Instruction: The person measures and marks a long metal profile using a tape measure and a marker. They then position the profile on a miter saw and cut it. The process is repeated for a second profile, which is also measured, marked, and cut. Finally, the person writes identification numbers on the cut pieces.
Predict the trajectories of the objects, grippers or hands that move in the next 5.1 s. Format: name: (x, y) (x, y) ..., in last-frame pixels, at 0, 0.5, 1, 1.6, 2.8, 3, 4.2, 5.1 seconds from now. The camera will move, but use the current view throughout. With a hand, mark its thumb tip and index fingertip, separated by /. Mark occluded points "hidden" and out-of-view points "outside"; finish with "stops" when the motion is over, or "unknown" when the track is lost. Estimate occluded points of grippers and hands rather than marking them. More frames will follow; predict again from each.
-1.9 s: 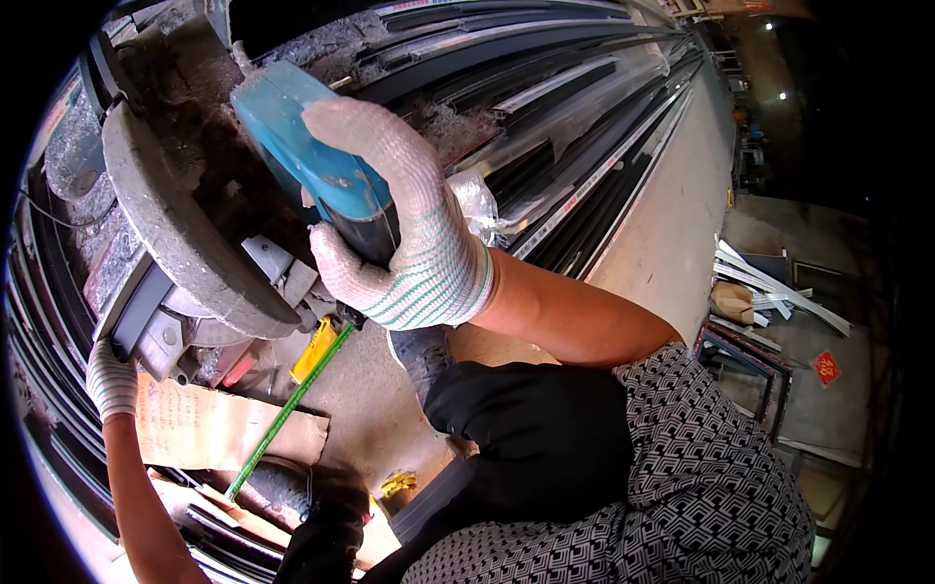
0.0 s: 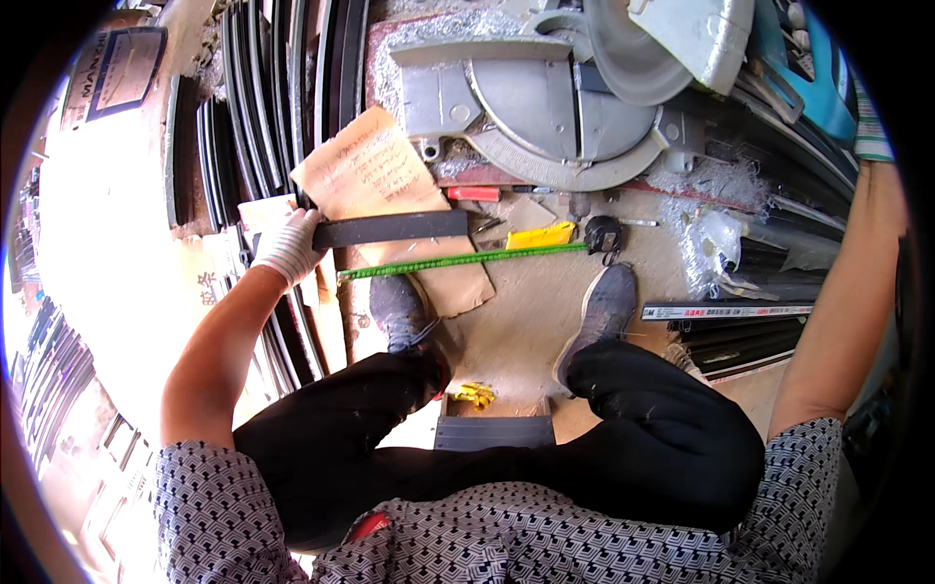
long dark grey metal profile: (760, 134) (760, 134) (760, 134) (685, 97) (632, 114) (634, 115) (579, 96) (585, 92)
left hand: (323, 241)/(315, 226) (323, 247)/(308, 219) (382, 243)/(363, 233) (531, 276)/(509, 269) (519, 149)/(488, 126) (507, 141)/(469, 114) (375, 94)/(383, 103) (319, 113)/(326, 118)

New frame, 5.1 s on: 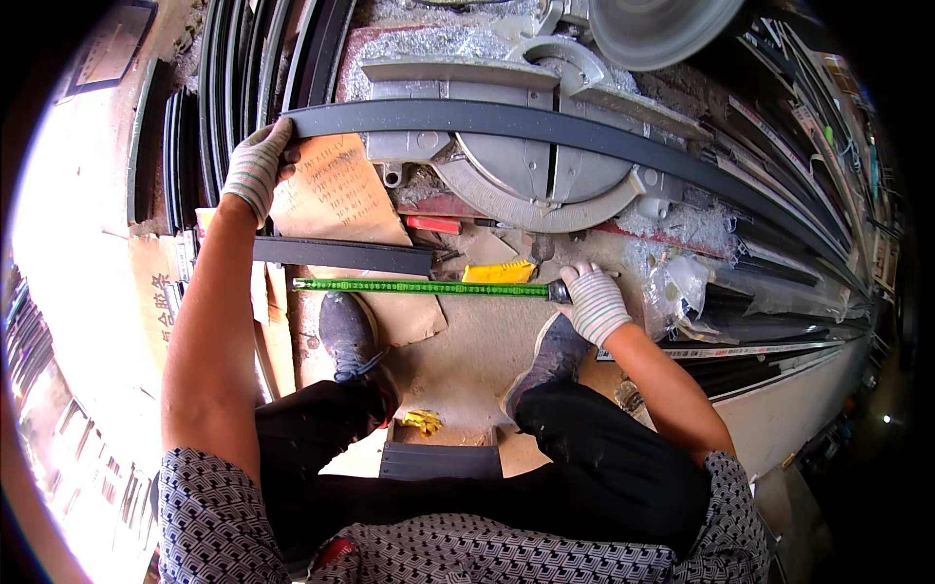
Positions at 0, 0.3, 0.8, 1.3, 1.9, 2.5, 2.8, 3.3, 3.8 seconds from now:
long dark grey metal profile: (570, 130) (553, 125) (553, 125) (544, 114) (562, 120) (564, 120) (564, 123) (564, 127) (558, 128)
tape measure with green blade: (438, 288) (437, 291) (456, 144) (476, 121) (494, 125) (494, 125) (493, 128) (475, 133) (482, 128)
left hand: (288, 119)/(295, 125) (266, 105)/(264, 110) (272, 79)/(269, 78) (290, 102)/(279, 90) (325, 142)/(332, 93) (330, 135)/(331, 111) (322, 138)/(324, 114) (305, 152)/(311, 111) (480, 191)/(506, 132)
right hand: (562, 304)/(566, 274) (581, 307)/(589, 272) (647, 211)/(660, 169) (656, 176)/(665, 132) (646, 169)/(651, 128) (644, 166)/(650, 128) (641, 168)/(647, 131) (627, 168)/(632, 128) (626, 167)/(631, 128)

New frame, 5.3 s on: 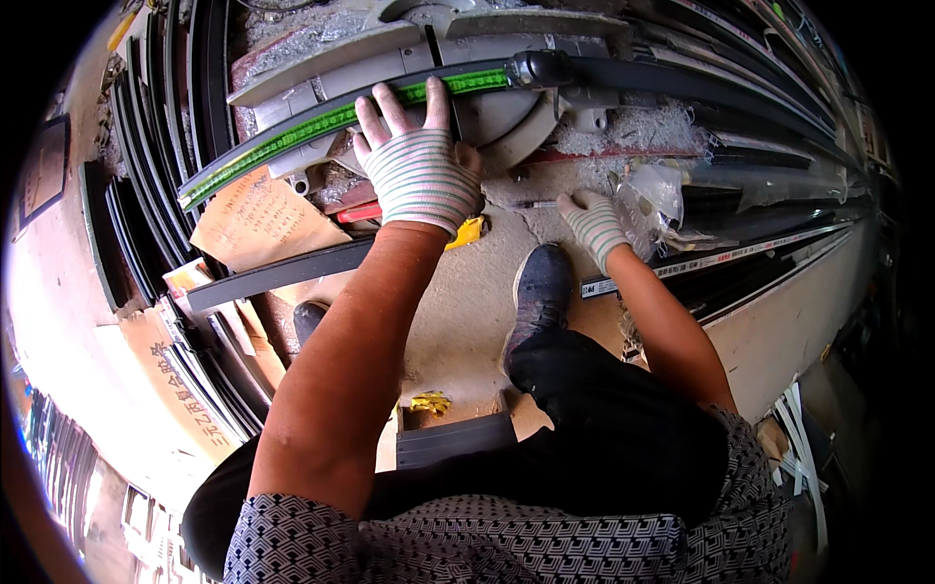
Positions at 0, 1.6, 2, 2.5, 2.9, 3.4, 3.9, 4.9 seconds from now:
long dark grey metal profile: (475, 67) (458, 71) (456, 72) (418, 80) stops
white marker pen: (538, 203) (507, 123) (527, 69) (469, 39) (462, 49) stops
right hand: (560, 191)/(565, 200) (498, 129)/(498, 128) (500, 78)/(502, 70) (457, 60)/(458, 44) (449, 69)/(446, 55) stops

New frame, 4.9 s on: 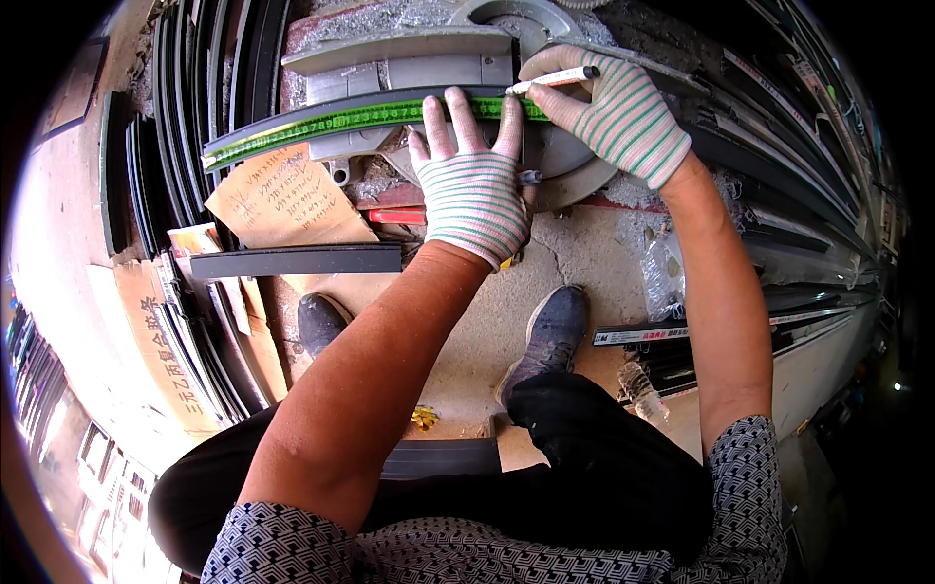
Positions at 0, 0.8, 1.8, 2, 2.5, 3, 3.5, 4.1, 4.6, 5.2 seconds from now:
long dark grey metal profile: (491, 92) (492, 92) (536, 94) (538, 94) (535, 95) (541, 95) (541, 98) (537, 106) stops
tape measure with green blade: (397, 111) (398, 112) (402, 113) (402, 112) (402, 113) (405, 113) (402, 115) (439, 297) (441, 281) (441, 281)
white marker pen: (555, 79) (554, 77) (587, 170) (570, 168) (612, 208) (596, 225) stops
left hand: (518, 180)/(512, 94) (518, 179)/(513, 96) (517, 180)/(511, 98) (515, 182)/(510, 99) (509, 175)/(507, 99) (509, 172)/(507, 98) (511, 172)/(504, 101) (285, 159)/(269, 94) (273, 143)/(273, 121) (277, 149)/(276, 119)
right hand: (531, 94)/(527, 75) (532, 89)/(527, 70) (566, 179)/(569, 166) (548, 176)/(550, 168) (615, 198)/(604, 205) (610, 211)/(625, 202) (607, 154)/(612, 112) (576, 288)/(573, 251) (658, 195)/(673, 165) (704, 163)/(705, 124)

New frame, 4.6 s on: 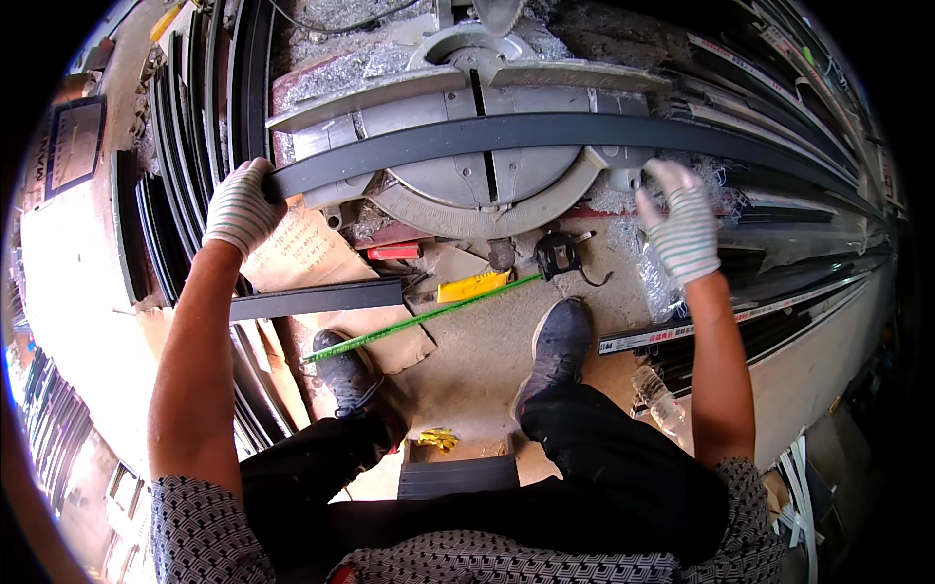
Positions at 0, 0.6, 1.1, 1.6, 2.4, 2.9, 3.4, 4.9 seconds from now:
long dark grey metal profile: (511, 130) (507, 131) (508, 118) (507, 104) stops
left hand: (274, 193)/(272, 173) (279, 198)/(274, 171) (284, 179)/(281, 151) (290, 163)/(285, 142) (289, 154)/(292, 132) (287, 154)/(289, 134) stops
right hand: (642, 196)/(652, 165) (687, 156)/(683, 116) (693, 147)/(691, 108) unknown

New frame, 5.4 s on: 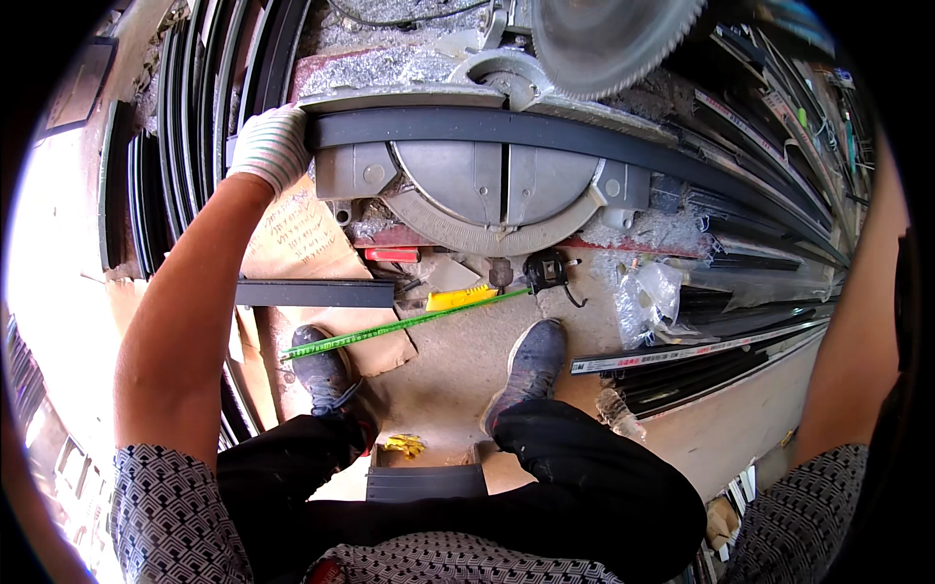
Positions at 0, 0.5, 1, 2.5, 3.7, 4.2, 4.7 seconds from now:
long dark grey metal profile: (526, 128) (485, 125) stops
miter saw with blue handle: (621, 36) (614, 139) (607, 152) (604, 155) (602, 147) stops

